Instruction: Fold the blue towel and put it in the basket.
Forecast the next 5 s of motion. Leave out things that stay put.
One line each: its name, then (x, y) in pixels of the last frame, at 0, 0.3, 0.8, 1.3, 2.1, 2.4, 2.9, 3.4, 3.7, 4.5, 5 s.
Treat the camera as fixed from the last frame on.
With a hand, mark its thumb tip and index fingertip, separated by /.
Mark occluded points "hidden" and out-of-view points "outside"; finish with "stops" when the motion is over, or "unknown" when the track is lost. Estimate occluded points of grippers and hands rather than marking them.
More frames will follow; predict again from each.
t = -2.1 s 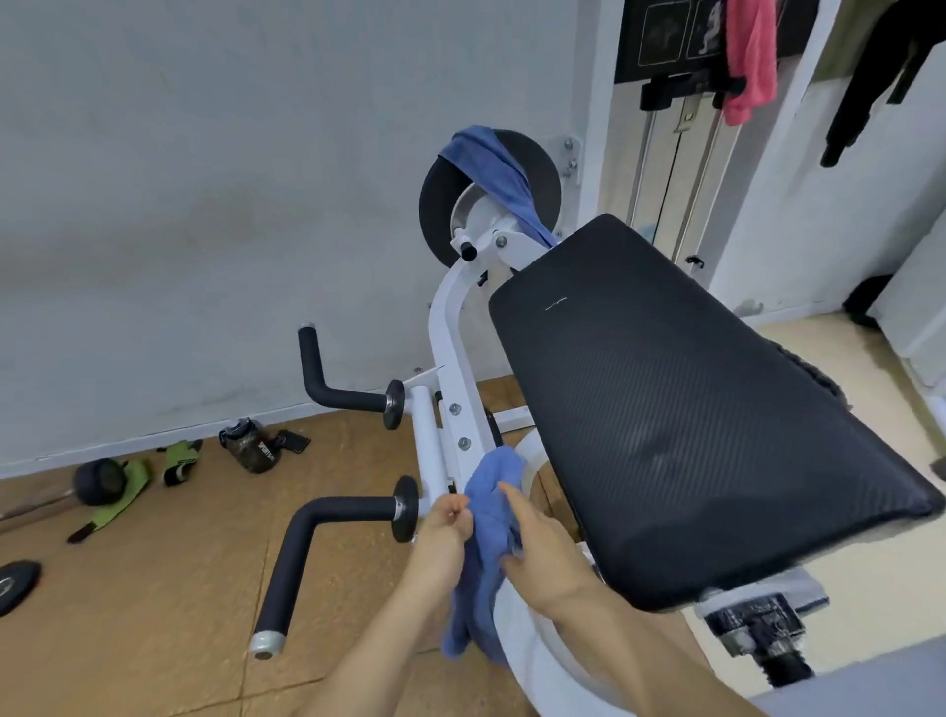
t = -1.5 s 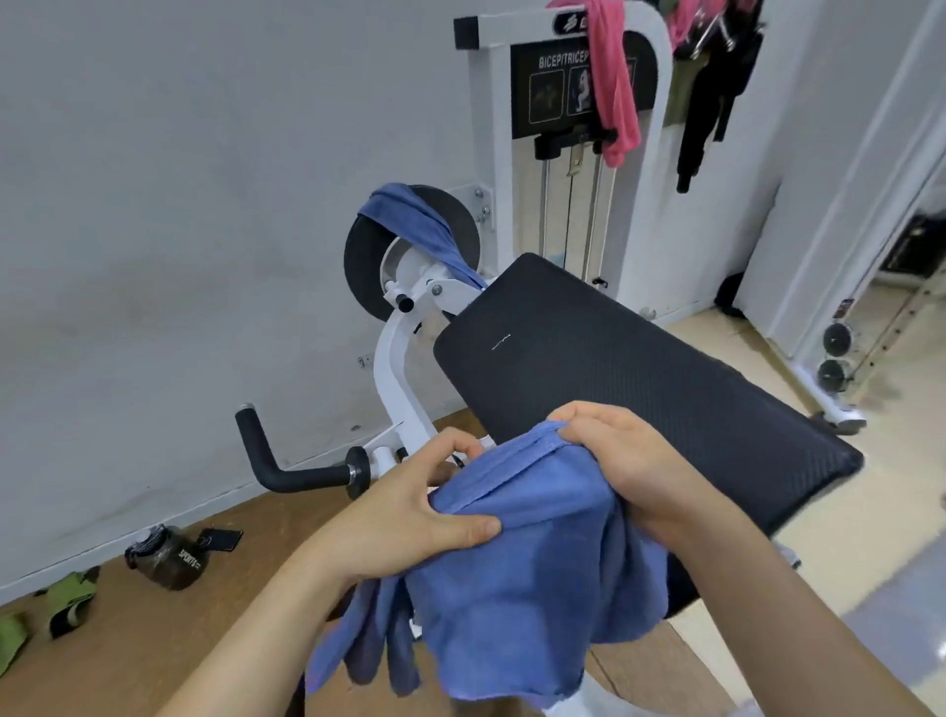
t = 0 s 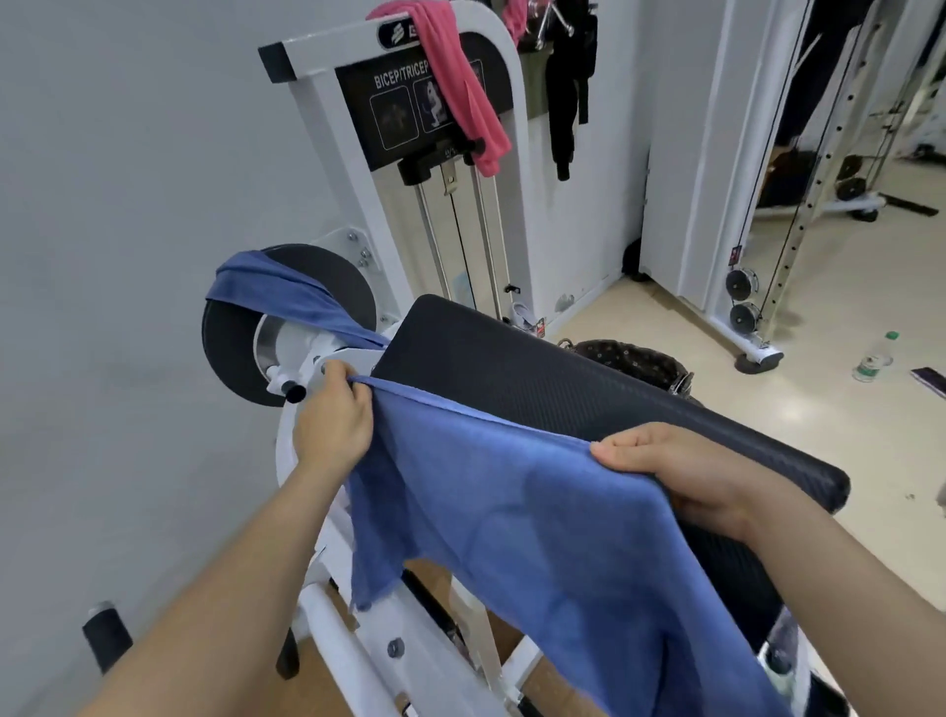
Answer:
blue towel: (540, 532) (516, 457) (515, 423) (509, 407) (491, 415) (527, 419) (541, 428) (556, 436) (567, 447) (560, 466) (489, 430)
left hand: (350, 380)/(349, 385) (410, 327)/(406, 316) (440, 305)/(446, 308) (481, 332)/(487, 314) (629, 487)/(634, 496) (688, 479)/(705, 470) (652, 571)/(674, 523) (613, 626)/(636, 571) (669, 652)/(706, 601) (566, 533)/(592, 523) (355, 418)/(354, 407)
right hand: (586, 449)/(629, 479) (604, 354)/(602, 371) (604, 359)/(620, 372) (605, 349)/(614, 360) (627, 439)/(631, 450) (659, 420)/(656, 434) (704, 430)/(709, 406) (741, 407)/(735, 406) (779, 427)/(752, 406) (672, 380)/(647, 373) (468, 303)/(464, 301)

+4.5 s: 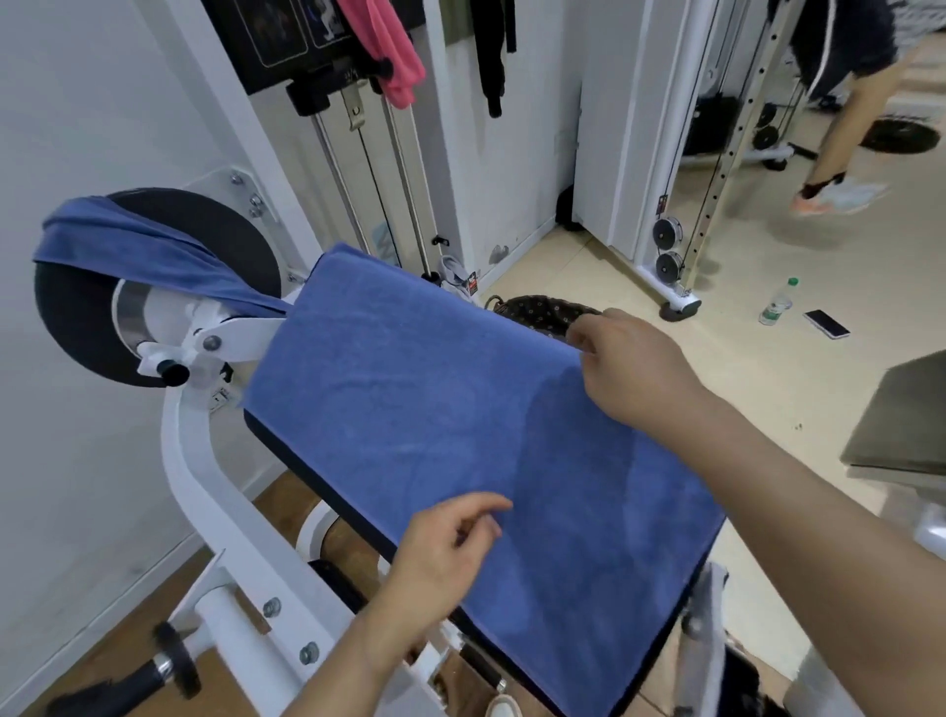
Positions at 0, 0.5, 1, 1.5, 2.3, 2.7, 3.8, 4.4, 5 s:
blue towel: (480, 451) (408, 408) (385, 391) (370, 370) (531, 488) (539, 500) (522, 468) (346, 573) (382, 436)
left hand: (489, 521)/(515, 510) (250, 401)/(250, 388) (249, 396)/(253, 393) (248, 396)/(240, 383) (525, 692)/(572, 640) (631, 702)/(619, 634) (457, 603)/(472, 599) outside (329, 305)/(337, 305)
right hand: (598, 350)/(573, 341) (377, 263)/(373, 260) (354, 252)/(353, 262) (349, 226)/(342, 234) (741, 407)/(695, 390) (759, 435)/(727, 415) (736, 485)/(709, 480) (457, 469)/(437, 517) (504, 398)/(490, 396)

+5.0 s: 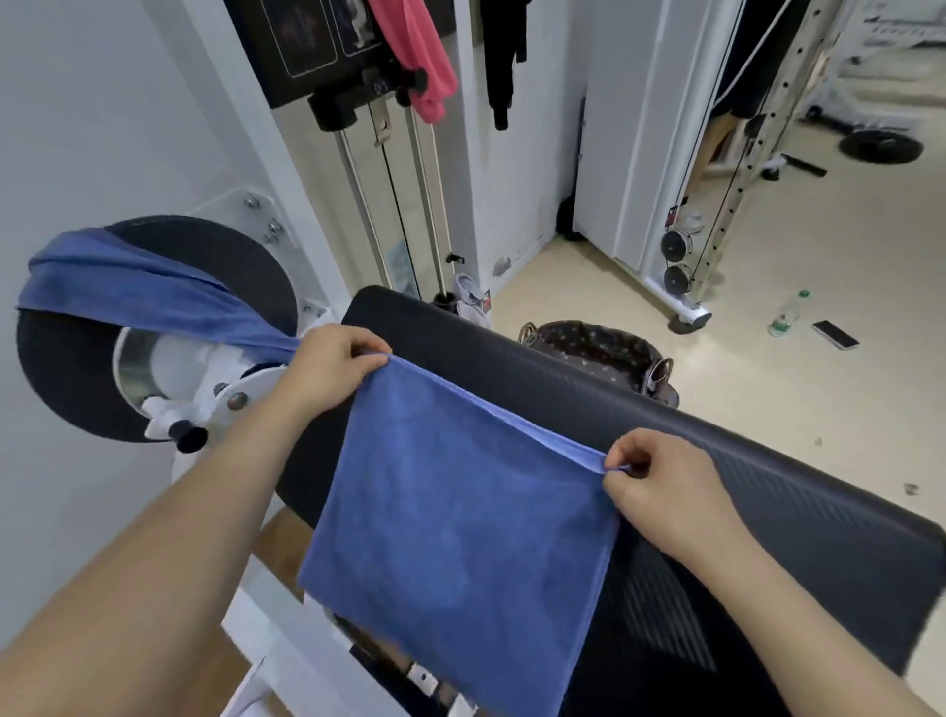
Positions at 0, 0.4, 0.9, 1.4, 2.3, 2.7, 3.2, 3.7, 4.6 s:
blue towel: (466, 525) (477, 472) (492, 480) (502, 473) (473, 470) (483, 482) (478, 472) (480, 473) (460, 508)
left hand: (382, 357)/(391, 356) (419, 306)/(423, 305) (552, 385)/(572, 362) (578, 379)/(578, 377) (460, 319)/(466, 319) (374, 441)/(371, 416) (320, 486)/(319, 489) (321, 493)/(309, 491) (279, 528)/(300, 523)
right hand: (620, 479)/(608, 480) (614, 408)/(616, 424) (606, 417)/(627, 404) (635, 408)/(632, 414) (611, 436)/(629, 440) (584, 535)/(587, 536) (525, 710)/outside (508, 705)/(501, 676) outside/(497, 707)

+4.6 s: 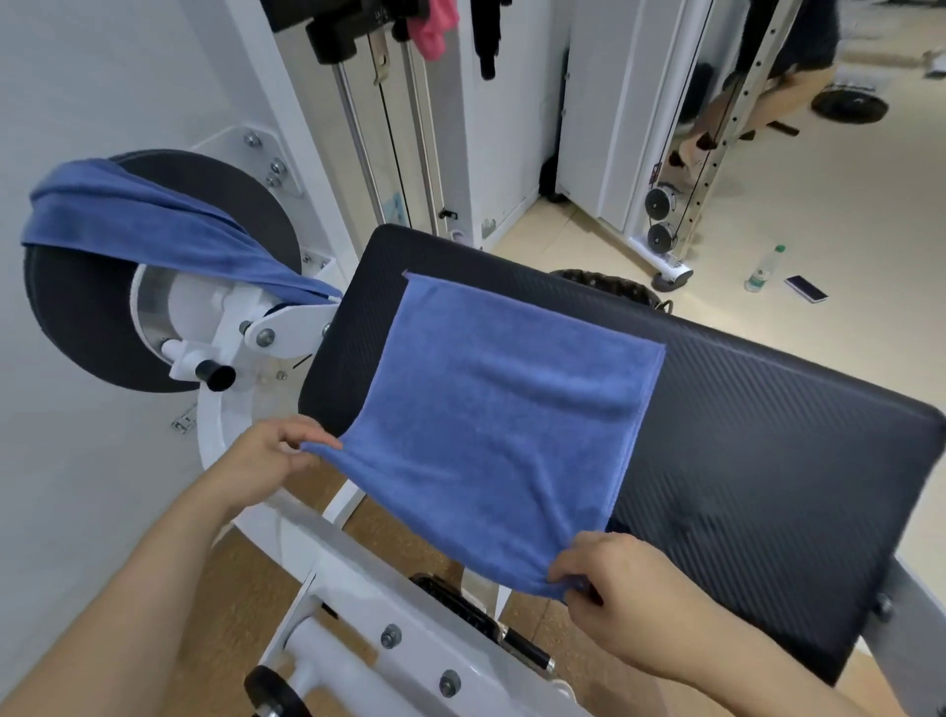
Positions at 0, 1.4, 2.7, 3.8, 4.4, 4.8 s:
blue towel: (503, 421) (522, 364) (501, 341) (551, 421) (544, 407) (548, 391)
left hand: (322, 454)/(343, 448) (494, 331)/(484, 309) (492, 396)/(497, 381) (509, 463)/(499, 412) (547, 468)/(520, 404) (472, 538)/(486, 508)
right hand: (575, 586)/(553, 585) (609, 363)/(591, 326) (592, 326)/(613, 354) (544, 336)/(527, 300) (568, 396)/(560, 343) (552, 453)/(517, 425)

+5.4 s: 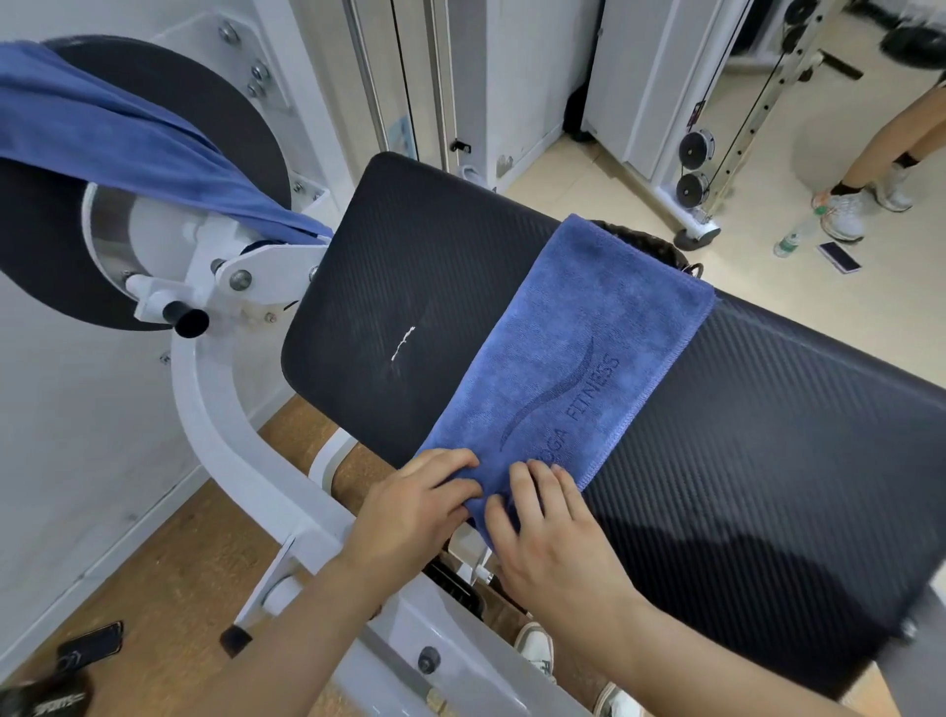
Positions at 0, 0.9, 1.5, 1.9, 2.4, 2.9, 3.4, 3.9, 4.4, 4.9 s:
blue towel: (569, 370) (542, 421) (544, 391) (555, 380) (548, 365) (564, 368) (553, 364) (557, 367) (636, 578) (633, 572)
left hand: (469, 502)/(476, 494) (452, 549)/(483, 546) (507, 325)/(511, 328) (519, 291)/(513, 310) (523, 286)/(497, 256) (553, 375)/(553, 311) (517, 440)/(524, 388) (506, 434)/(530, 399) (605, 633)/(605, 610) (571, 541)/(558, 547)
right hand: (504, 522)/(516, 500) (520, 568)/(498, 532) (601, 352)/(607, 364) (618, 319)/(630, 335) (547, 407)/(574, 335) (559, 440)/(595, 369) (558, 448)/(576, 390) (592, 443)/(585, 433) (716, 627)/(697, 592) (695, 574)/(708, 552)

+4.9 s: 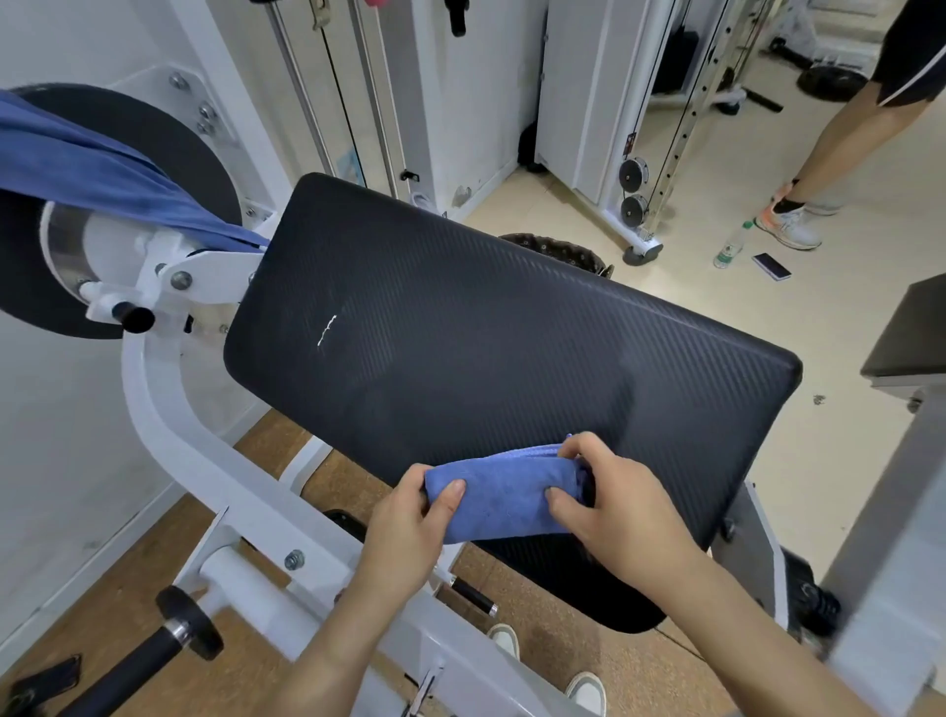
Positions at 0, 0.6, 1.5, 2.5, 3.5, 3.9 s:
blue towel: (506, 495) (522, 482) (575, 579) outside outside outside
left hand: (459, 477)/(451, 486) (498, 500)/(514, 472) (552, 558)/(567, 514) outside outside outside
right hand: (550, 489)/(557, 468) (564, 481)/(571, 478) (627, 538)/(559, 475) outside outside outside

